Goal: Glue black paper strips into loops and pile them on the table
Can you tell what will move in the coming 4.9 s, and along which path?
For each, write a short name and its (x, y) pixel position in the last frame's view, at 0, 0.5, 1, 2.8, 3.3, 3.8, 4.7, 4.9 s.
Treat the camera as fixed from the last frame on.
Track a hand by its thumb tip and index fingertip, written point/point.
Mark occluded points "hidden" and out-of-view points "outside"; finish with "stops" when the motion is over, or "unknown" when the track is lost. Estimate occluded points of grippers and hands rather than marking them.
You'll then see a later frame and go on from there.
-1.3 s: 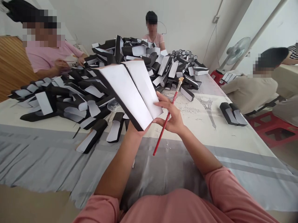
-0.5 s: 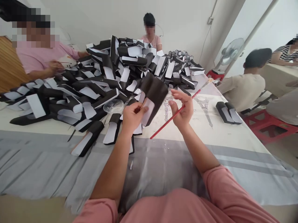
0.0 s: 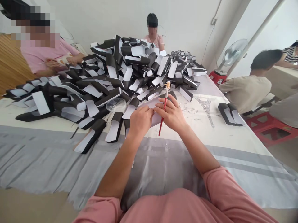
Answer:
red glue brush: (164, 109) (165, 110) (164, 113) (118, 95) (118, 95) (119, 97) (164, 115) (171, 116)
joined pair of black paper slippers: (157, 111) (161, 106) (155, 109) (211, 111) stops
left hand: (153, 110)/(152, 116) (156, 112)/(158, 111) (163, 122)/(161, 121) (125, 105)/(118, 107) (125, 105)/(117, 106) (124, 106)/(117, 106) (166, 118)/(161, 118) (160, 123)/(158, 121)
right hand: (161, 109)/(155, 111) (164, 107)/(160, 111) (164, 111)/(161, 115) (214, 104)/(213, 113) unknown

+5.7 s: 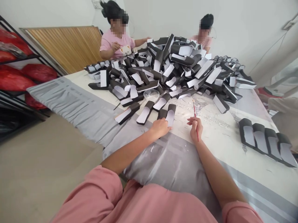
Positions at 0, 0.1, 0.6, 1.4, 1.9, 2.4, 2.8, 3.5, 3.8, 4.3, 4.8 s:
red glue brush: (196, 121) (196, 121) (195, 120) (195, 120) (194, 120) (195, 121) (195, 121) (192, 100) (197, 95) (213, 99) (183, 86)
black and white paper slipper: (127, 113) (127, 113) (127, 113) (138, 107) (100, 90) (100, 105) stops
black and white paper slipper: (145, 113) (145, 113) (145, 113) (147, 111) (112, 95) (114, 98) stops
black and white paper slipper: (162, 116) (161, 115) (106, 105) (91, 107) stops
black and white paper slipper: (171, 115) (170, 115) (111, 97) (104, 95) stops
black and white paper slipper: (162, 102) (162, 102) (162, 102) (162, 102) (162, 102) (163, 102) (168, 106) (162, 108) (163, 109) (155, 111) (120, 104)
left hand: (173, 127)/(167, 127) (170, 127)/(164, 126) (113, 99)/(108, 99) (143, 115)/(142, 113) (111, 101)/(111, 99) (160, 113)/(161, 112) (163, 117)/(161, 116) (161, 120)/(161, 120) (160, 120)/(161, 120) (153, 124)/(154, 126) (122, 115)/(123, 114)
right hand: (195, 120)/(190, 119) (195, 120)/(191, 119) (194, 120)/(190, 119) (194, 119)/(190, 118) (194, 119)/(189, 119) (194, 119)/(189, 119) (193, 120)/(189, 119) (182, 100)/(184, 96) (184, 96)/(184, 95) (201, 101)/(201, 99) (182, 97)/(179, 96)

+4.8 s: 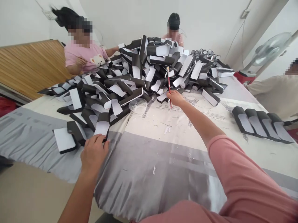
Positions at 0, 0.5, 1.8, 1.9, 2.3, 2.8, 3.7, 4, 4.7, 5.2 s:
red glue brush: (169, 87) (167, 92) (202, 117) (200, 119) (199, 121) (197, 122) (208, 122) (223, 130) (246, 137) (234, 133)
black and white paper slipper: (102, 126) (104, 128) (109, 131) (109, 131) (109, 131) (109, 131) (140, 122) (184, 123) (165, 111) (167, 112)
black and white paper slipper: (163, 97) (164, 99) (171, 120) (170, 119) (165, 118) (164, 120) stops
black and white paper slipper: (176, 92) (181, 96) (183, 125) (180, 124) (175, 123) stops
left hand: (107, 140)/(108, 137) (113, 136)/(111, 132) (166, 133)/(166, 133) (164, 132)/(164, 132) (159, 131)/(160, 131) (162, 134)/(163, 133) (130, 148)/(136, 144) (179, 157)/(184, 157) (157, 136)/(156, 134) (159, 141)/(157, 142)
right hand: (171, 99)/(167, 99) (170, 101)/(167, 102) (189, 126)/(190, 120) (188, 127)/(187, 121) (189, 128)/(188, 125) (187, 130)/(188, 129) (189, 132)/(193, 132) (182, 156)/(189, 158) (204, 143)/(217, 149) (199, 140)/(211, 145)

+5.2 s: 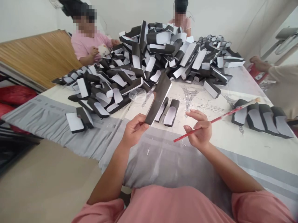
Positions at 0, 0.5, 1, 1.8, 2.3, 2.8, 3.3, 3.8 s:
red glue brush: (217, 120) (203, 116) (206, 114) (204, 114) (204, 116) (161, 136) (174, 134) (216, 115)
black and white paper slipper: (85, 118) (85, 118) (84, 113) (162, 110) (172, 106) (148, 131) (151, 135) (151, 135)
black and white paper slipper: (75, 122) (75, 122) (75, 122) (75, 122) (73, 119) (88, 112) (110, 102) (146, 101)
black and white paper slipper: (158, 99) (128, 118) stops
left hand: (149, 124)/(149, 125) (128, 131)/(130, 126) (98, 115)/(100, 116) (173, 131)/(181, 131) (101, 118)/(89, 116) unknown
right hand: (186, 125)/(195, 129) (180, 122)/(189, 123) (180, 122)/(187, 123) (177, 131)/(183, 133) (177, 125)/(186, 129) (157, 145)/(158, 150) (160, 151)/(165, 152) (190, 124)/(197, 127)

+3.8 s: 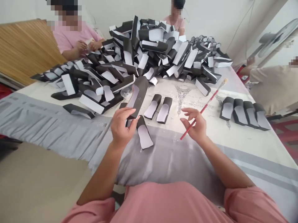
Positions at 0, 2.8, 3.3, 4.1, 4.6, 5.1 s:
red glue brush: (204, 109) (158, 137) (145, 139) (179, 131) (178, 129) (193, 123)
black and white paper slipper: (144, 133) (145, 134) (145, 129) (151, 118) (147, 117) (143, 119)
black and white paper slipper: (137, 97) (140, 107) stops
right hand: (181, 119)/(187, 121) (159, 146)/(158, 152) (157, 150)/(158, 154) (167, 138)/(176, 142) (163, 145)/(169, 153) (169, 142)/(176, 149)

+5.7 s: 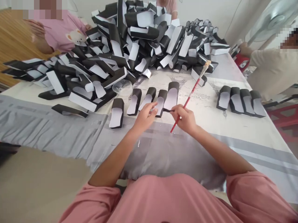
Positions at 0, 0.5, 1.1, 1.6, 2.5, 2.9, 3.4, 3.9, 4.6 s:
red glue brush: (190, 97) (178, 109) (177, 110) (172, 100) (169, 106) (175, 98) (201, 91) (187, 97) (183, 99)
black and white paper slipper: (172, 96) (168, 104) (168, 105) (173, 114) (173, 119) (169, 121) stops
black and white paper slipper: (161, 103) (159, 103) (159, 103) (167, 107) (168, 110) (165, 110) stops
left hand: (159, 109)/(159, 105) (160, 118)/(165, 113) (160, 119)/(164, 121) (161, 121)/(163, 124) (159, 120)/(161, 120) (158, 121)/(161, 120) (159, 121)/(161, 118) stops
right hand: (172, 113)/(175, 119) (171, 121)/(171, 124) (170, 121)/(172, 125) (172, 111)/(170, 116) (170, 115)/(168, 120) (174, 106)/(170, 102) (184, 94)/(187, 97) (174, 100)/(180, 104) (171, 102)/(177, 106)

